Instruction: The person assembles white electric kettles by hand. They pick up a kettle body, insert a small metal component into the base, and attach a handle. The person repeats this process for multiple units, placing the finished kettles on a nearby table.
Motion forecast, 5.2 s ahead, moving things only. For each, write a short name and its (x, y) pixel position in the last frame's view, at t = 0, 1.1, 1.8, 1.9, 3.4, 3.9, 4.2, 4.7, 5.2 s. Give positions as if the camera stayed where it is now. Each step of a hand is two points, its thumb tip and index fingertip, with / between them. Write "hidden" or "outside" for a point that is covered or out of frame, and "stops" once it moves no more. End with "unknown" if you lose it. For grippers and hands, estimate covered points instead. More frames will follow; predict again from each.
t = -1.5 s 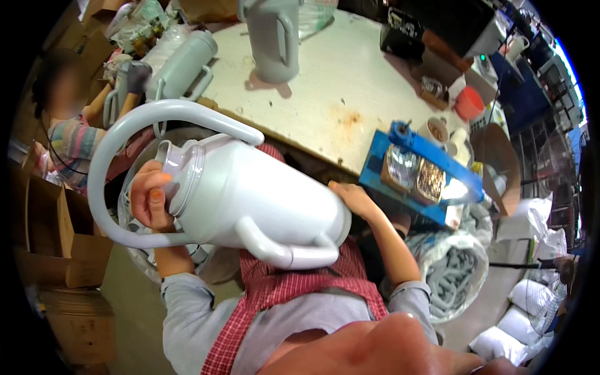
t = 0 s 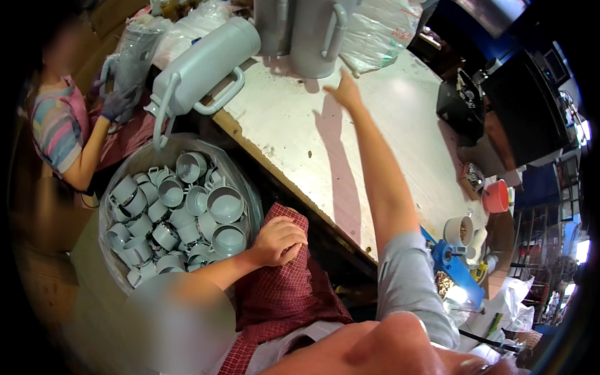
white kettle body with carry handle: hidden hidden hidden hidden (464, 135) (416, 132) (369, 144) (393, 181) (399, 202)
small brass rivet: hidden hidden hidden hidden (443, 285) (455, 239) (446, 240) stops
left hand: (298, 244)/(302, 242) (296, 208)/(294, 201) (297, 288)/(302, 286) (297, 288)/(302, 286) (419, 125)/(417, 106) (423, 37)/(417, 40) (382, 26)/(373, 31) (445, 126)/(442, 98) (415, 124)/(428, 93)
right hand: (319, 83)/(332, 67) (339, 287)/(350, 275) (359, 317)/(363, 312) (359, 317)/(364, 312) (443, 288)/(445, 285) (451, 240)/(454, 235) (446, 238)/(450, 237) (451, 235)/(450, 235) (449, 234)/(449, 228)

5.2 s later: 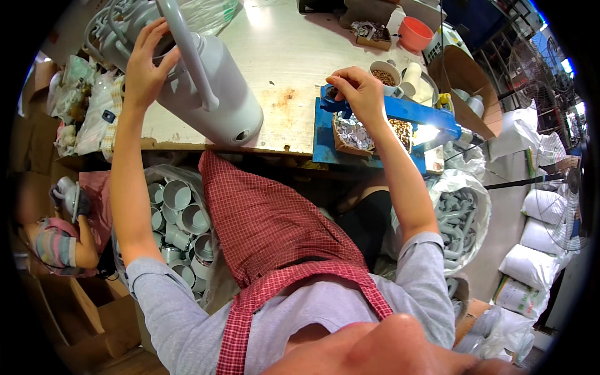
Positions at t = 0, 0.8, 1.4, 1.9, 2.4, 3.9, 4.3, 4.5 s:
white kettle body with carry handle: (208, 91) (205, 98) (186, 105) (185, 108) (198, 143) (374, 111) stops
small silver washer: hidden hidden (350, 130) (339, 78) (340, 78) hidden hidden hidden
left hand: (179, 46)/(176, 25) (169, 61)/(167, 39) (150, 91)/(140, 72) (146, 96)/(135, 98) (104, 180)/(118, 169) (286, 99)/(300, 110) (281, 103)/(294, 114) (282, 102)/(294, 113)
right hand: (331, 81)/(331, 77) (346, 128)/(348, 124) (351, 133)/(353, 131) (349, 82)/(345, 75) (300, 143)/(301, 113) (455, 136)/(445, 136) (453, 135)/(443, 134) (450, 136)/(440, 134)

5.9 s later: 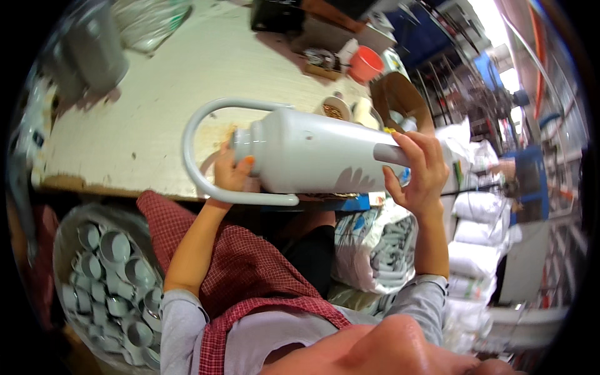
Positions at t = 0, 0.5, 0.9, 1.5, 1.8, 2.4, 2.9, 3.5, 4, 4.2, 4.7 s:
white kettle body with carry handle: (319, 153) (294, 152) (293, 152) (293, 154) (297, 156) (259, 149) (183, 178) (178, 189) (172, 186) (176, 185) (170, 184)
grey plastic side handle: (392, 154) (328, 132) (329, 131) (331, 132) (330, 133) (263, 78) (116, 120) (122, 139) (108, 146) (114, 138) (104, 142)
small brass rivet: hidden hidden hidden hidden hidden hidden hidden hidden hidden (334, 179) (327, 161)
left hand: (250, 157)/(254, 152) (264, 160)/(254, 163) (265, 160)/(254, 162) (265, 162)/(256, 161) (265, 157)/(259, 158) (143, 163)/(162, 156) (90, 248)/(100, 226) (98, 257)/(109, 238) (98, 263)/(109, 242) stops
right hand: (384, 162)/(398, 136) (324, 144)/(326, 121) (322, 144)/(323, 120) (321, 146)/(323, 124) (319, 145)/(324, 124) (351, 194)/(354, 188) (335, 179)/(335, 176) (336, 184)/(335, 180) (337, 181)/(337, 174) (338, 182)/(337, 177) (331, 165)/(328, 159)

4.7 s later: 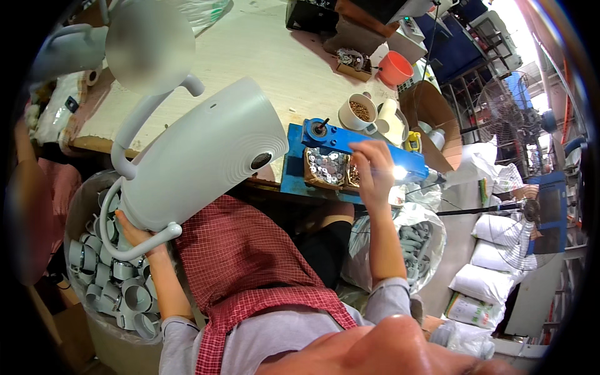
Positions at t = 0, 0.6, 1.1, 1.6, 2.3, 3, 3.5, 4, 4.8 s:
white kettle body with carry handle: (202, 155) (201, 154) (198, 153) (198, 158) (213, 165) (280, 141) (278, 146) (270, 143) (263, 150)
grey plastic side handle: (145, 106) (136, 108) (138, 104) (141, 110) (165, 112) (264, 96) (267, 100) (282, 97) (284, 99)
small brass rivet: (352, 146) (327, 123) (329, 122) (329, 122) (329, 122) hidden hidden hidden hidden
small silver washer: hidden hidden hidden (336, 168) (337, 117) hidden hidden hidden hidden
left hand: (116, 215)/(130, 199) (115, 216)/(130, 201) (114, 216)/(128, 201) (115, 221)/(129, 205) (119, 217)/(135, 205) (162, 148)/(183, 143) (169, 147)/(189, 158) (172, 140)/(189, 159) (164, 148)/(172, 150)
right hand: (356, 152)/(354, 145) (332, 121)/(332, 116) (325, 167)/(324, 161) (343, 171)/(341, 166) (344, 125)/(343, 117) (355, 165)/(356, 157) (353, 171)/(354, 166) (334, 108)/(331, 84) (328, 120)/(331, 95)

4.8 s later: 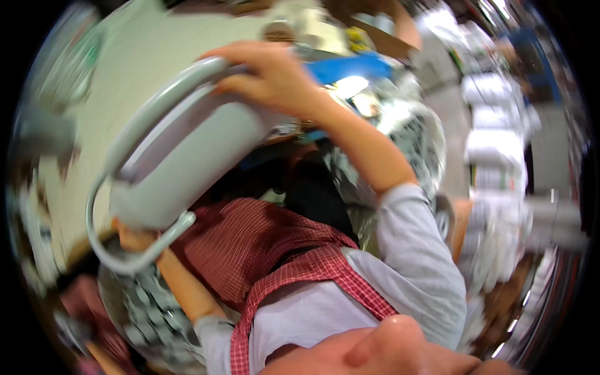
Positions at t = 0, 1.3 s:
white kettle body with carry handle: (192, 155) (140, 155)
grey plastic side handle: (159, 108) (71, 128)
left hand: (123, 214)/(130, 208) (133, 214)/(144, 199)
right hand: (221, 88)/(206, 61) (411, 261)/(428, 258)

